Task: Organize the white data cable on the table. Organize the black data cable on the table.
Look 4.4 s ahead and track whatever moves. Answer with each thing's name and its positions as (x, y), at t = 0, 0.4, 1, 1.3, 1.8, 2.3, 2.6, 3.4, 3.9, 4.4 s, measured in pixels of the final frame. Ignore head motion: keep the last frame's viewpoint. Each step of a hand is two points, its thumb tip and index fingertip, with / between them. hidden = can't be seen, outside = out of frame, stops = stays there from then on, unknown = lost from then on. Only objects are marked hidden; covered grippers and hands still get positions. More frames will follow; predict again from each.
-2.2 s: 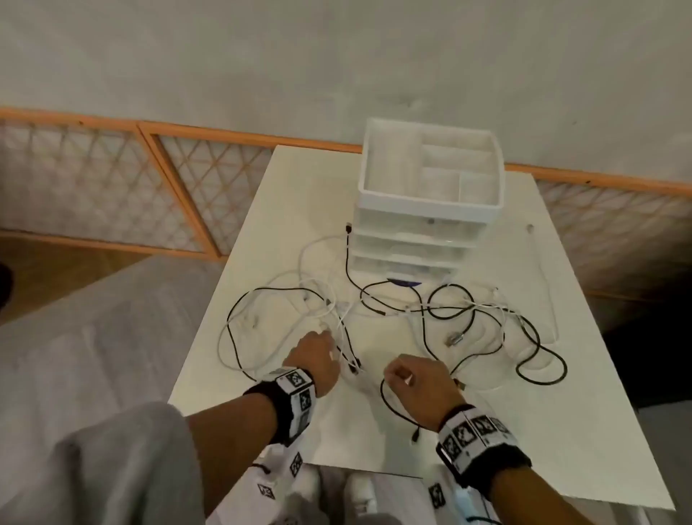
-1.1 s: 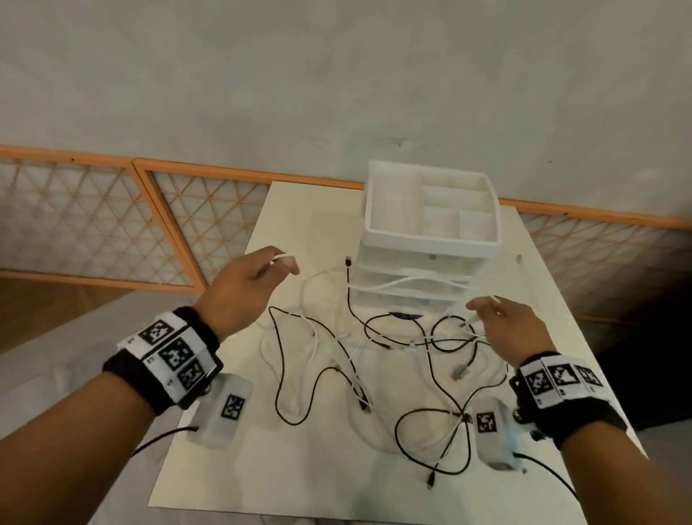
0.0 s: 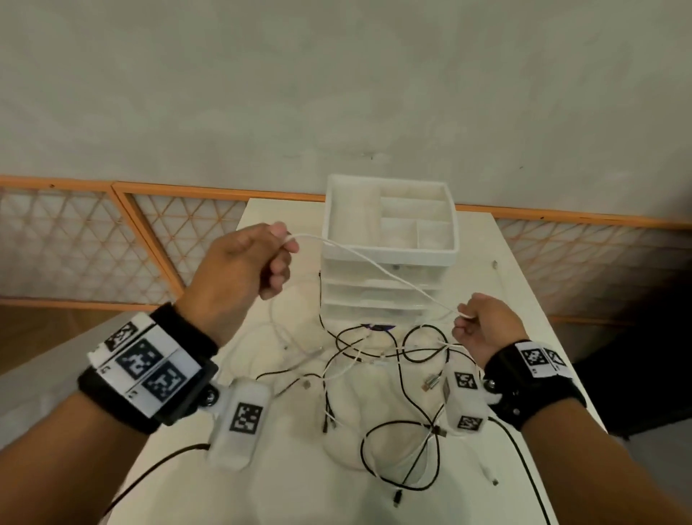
white data cable: (373, 263) (406, 284) (439, 253) (440, 265) (432, 243) (401, 272) (403, 328) (374, 354) (369, 311) hidden
thin black data cable: (308, 373) (308, 373) (308, 373) (308, 373) (308, 373) (308, 373) (388, 409) (381, 318) (483, 328) (451, 246)
left hand: (280, 225)/(293, 250) (305, 338)/(313, 353) (377, 309)/(366, 324) (361, 346)/(348, 370) (365, 317)/(348, 339) (337, 301)/(345, 315) (393, 319)/(393, 350) (333, 354)/(343, 371) (288, 314)/(295, 327) (388, 277)/(401, 294)
right hand: (467, 314)/(467, 299) (513, 191)/(511, 174) (531, 145)/(536, 120) (539, 166)/(546, 149) (541, 153)/(525, 116) (498, 284)/(504, 262) (400, 338)/(394, 333) (409, 287)/(416, 306) (504, 270)/(495, 269) (458, 234)/(442, 218)

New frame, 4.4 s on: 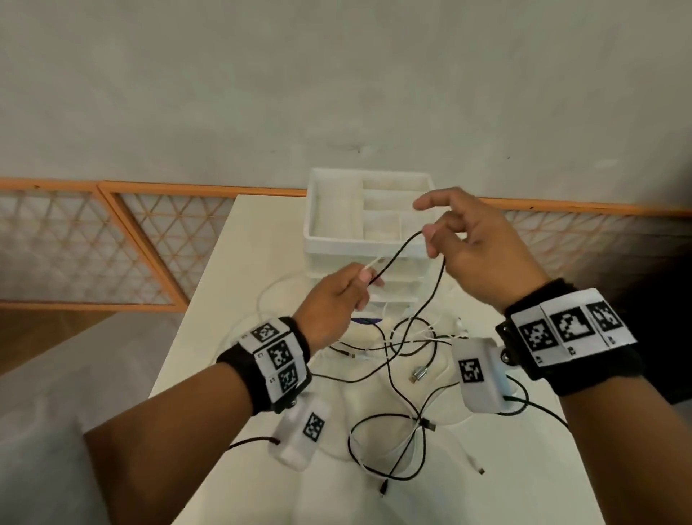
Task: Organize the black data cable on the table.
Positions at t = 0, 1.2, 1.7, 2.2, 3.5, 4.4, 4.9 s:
thin black data cable: (416, 235) (382, 266) hidden hidden hidden hidden hidden
bunch of black and white cables: hidden hidden (391, 330) (375, 345) (383, 294) (388, 288) (387, 319)
left hand: (366, 269)/(380, 286) (309, 270)/(291, 302) (341, 331)/(348, 351) (324, 373)/(322, 387) (300, 309)/(296, 339) (323, 288)/(317, 315) (325, 335)/(332, 352)
right hand: (432, 224)/(415, 208) (463, 277)/(458, 249) (432, 331)/(450, 346) (406, 418)/(414, 416) (494, 240)/(482, 234) (460, 251)/(482, 252) (452, 296)/(444, 293)

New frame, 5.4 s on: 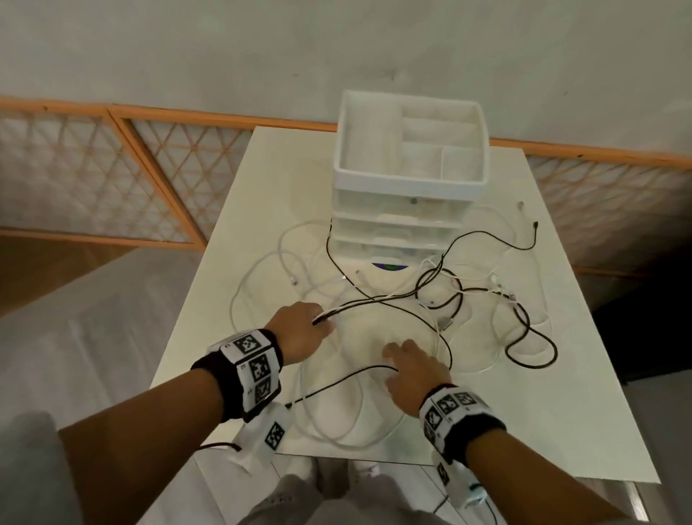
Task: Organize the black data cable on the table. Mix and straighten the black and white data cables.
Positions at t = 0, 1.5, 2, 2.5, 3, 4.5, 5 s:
bunch of black and white cables: (389, 297) (387, 228) (413, 256) (426, 203) (418, 254) (416, 325) (412, 294)
left hand: (331, 318)/(323, 335) (293, 201)/(312, 212) (361, 260)/(361, 280) (399, 200)/(400, 229) (362, 245)/(360, 270) (395, 387)/(375, 353) (359, 317)/(343, 317)
right hand: (387, 375)/(383, 354) (466, 247)/(467, 282) (591, 147)/(570, 151) (462, 182)/(469, 191) (527, 141)/(527, 135) (411, 364)/(406, 356) (578, 165)/(571, 175)

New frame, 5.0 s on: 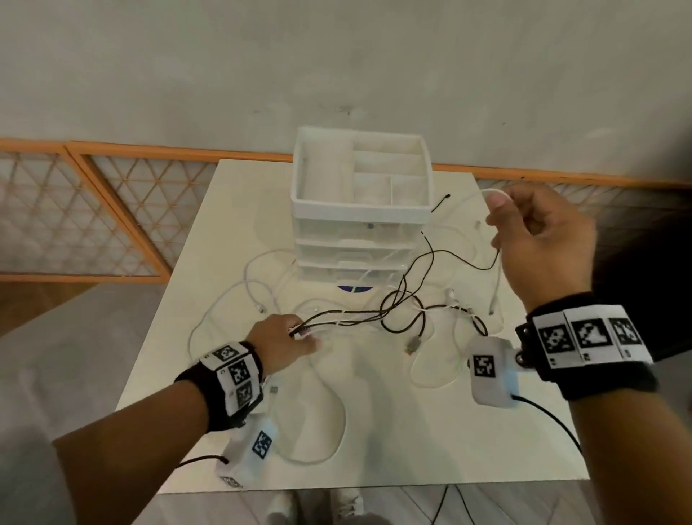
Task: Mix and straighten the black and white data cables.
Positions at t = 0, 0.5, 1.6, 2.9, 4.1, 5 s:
bunch of black and white cables: (373, 314) (406, 225) (372, 236) (348, 235) (397, 259) (371, 242)
left hand: (323, 340)/(307, 341) (383, 228)/(380, 247) (326, 192)/(330, 209) (337, 240)/(336, 258) (330, 294)/(341, 306) (344, 253)/(351, 264)
right hand: (494, 191)/(490, 200) (439, 199)/(428, 209) (461, 187)/(436, 209) (358, 241)/(360, 252) (432, 251)/(442, 205) (414, 259)/(399, 247)

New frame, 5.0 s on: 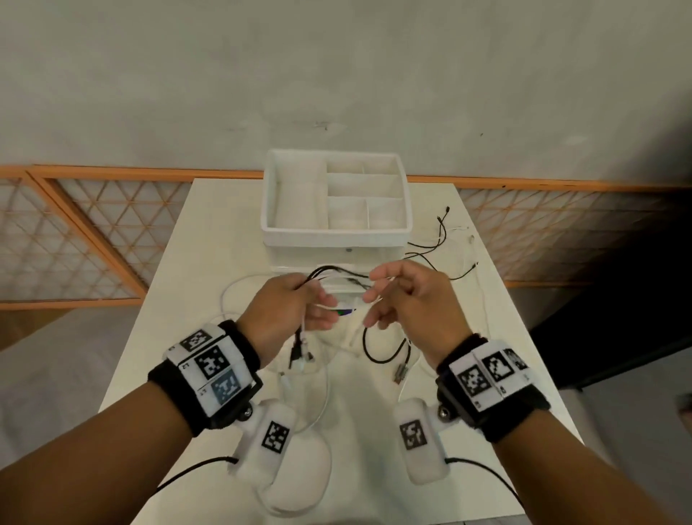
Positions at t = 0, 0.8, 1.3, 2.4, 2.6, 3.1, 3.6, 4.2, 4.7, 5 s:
bunch of black and white cables: (346, 274) (343, 305) (332, 255) (345, 305) (346, 305) (370, 262) (367, 312) (356, 276) (356, 292) (352, 293)
thick black braided cable: (384, 349) (384, 349) (384, 349) (384, 349) (384, 349) (384, 349) (384, 349) (359, 324) (380, 250) (379, 249)
left hand: (317, 286)/(325, 298) (271, 267)/(266, 293) (315, 249)/(323, 266) (266, 259)/(265, 280) (276, 249)/(275, 277) (366, 258)/(358, 284) (303, 319)/(310, 339) (325, 277)/(328, 288) (326, 279)/(305, 304) (294, 273)/(275, 301)
right hand: (391, 290)/(375, 278) (453, 225)/(448, 244) (348, 301)/(345, 321) (474, 248)/(470, 253) (462, 251)/(493, 202) (374, 294)/(388, 307) (415, 330)/(413, 309) (372, 317)/(365, 317) (434, 220)/(432, 216) (473, 220)/(473, 219)

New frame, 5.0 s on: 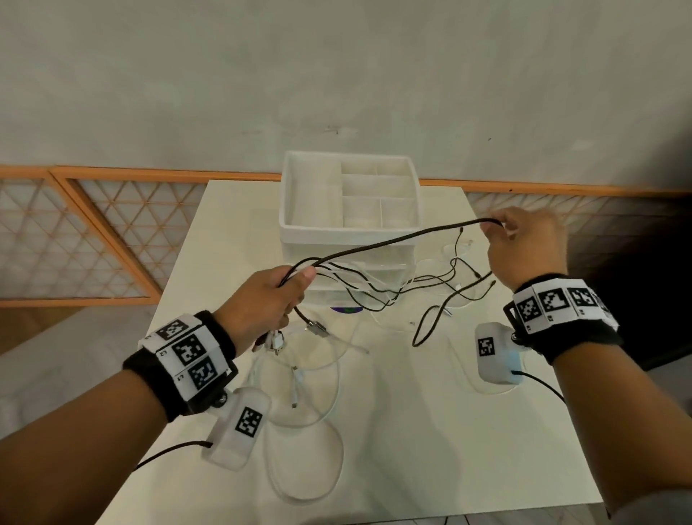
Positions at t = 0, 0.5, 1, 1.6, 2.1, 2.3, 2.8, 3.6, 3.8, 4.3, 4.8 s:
bunch of black and white cables: (368, 287) (365, 290) (373, 286) (393, 280) (397, 300) (395, 299) (389, 295) (382, 294) (384, 286) (374, 291) (372, 301)
thick black braided cable: (405, 236) (398, 225) (386, 285) hidden hidden hidden hidden hidden hidden hidden hidden
left hand: (313, 267)/(294, 293) (296, 265)/(274, 292) (302, 259)/(289, 287) (349, 296)/(345, 323) (343, 302)/(339, 319) (343, 297)/(342, 316) (346, 291)/(348, 306) (332, 290)/(329, 307) (362, 282)/(353, 298) (315, 253)/(310, 279) (290, 278)/(287, 302)
right hand: (484, 219)/(484, 219) (475, 159)/(475, 170) (461, 290)/(451, 254) (414, 304)/(418, 270) (463, 395)/(464, 389) (444, 393)/(454, 385) (415, 327)/(411, 316) (470, 274)/(457, 258) (394, 317)/(388, 278) (450, 315)/(449, 328) (458, 289)/(474, 274)

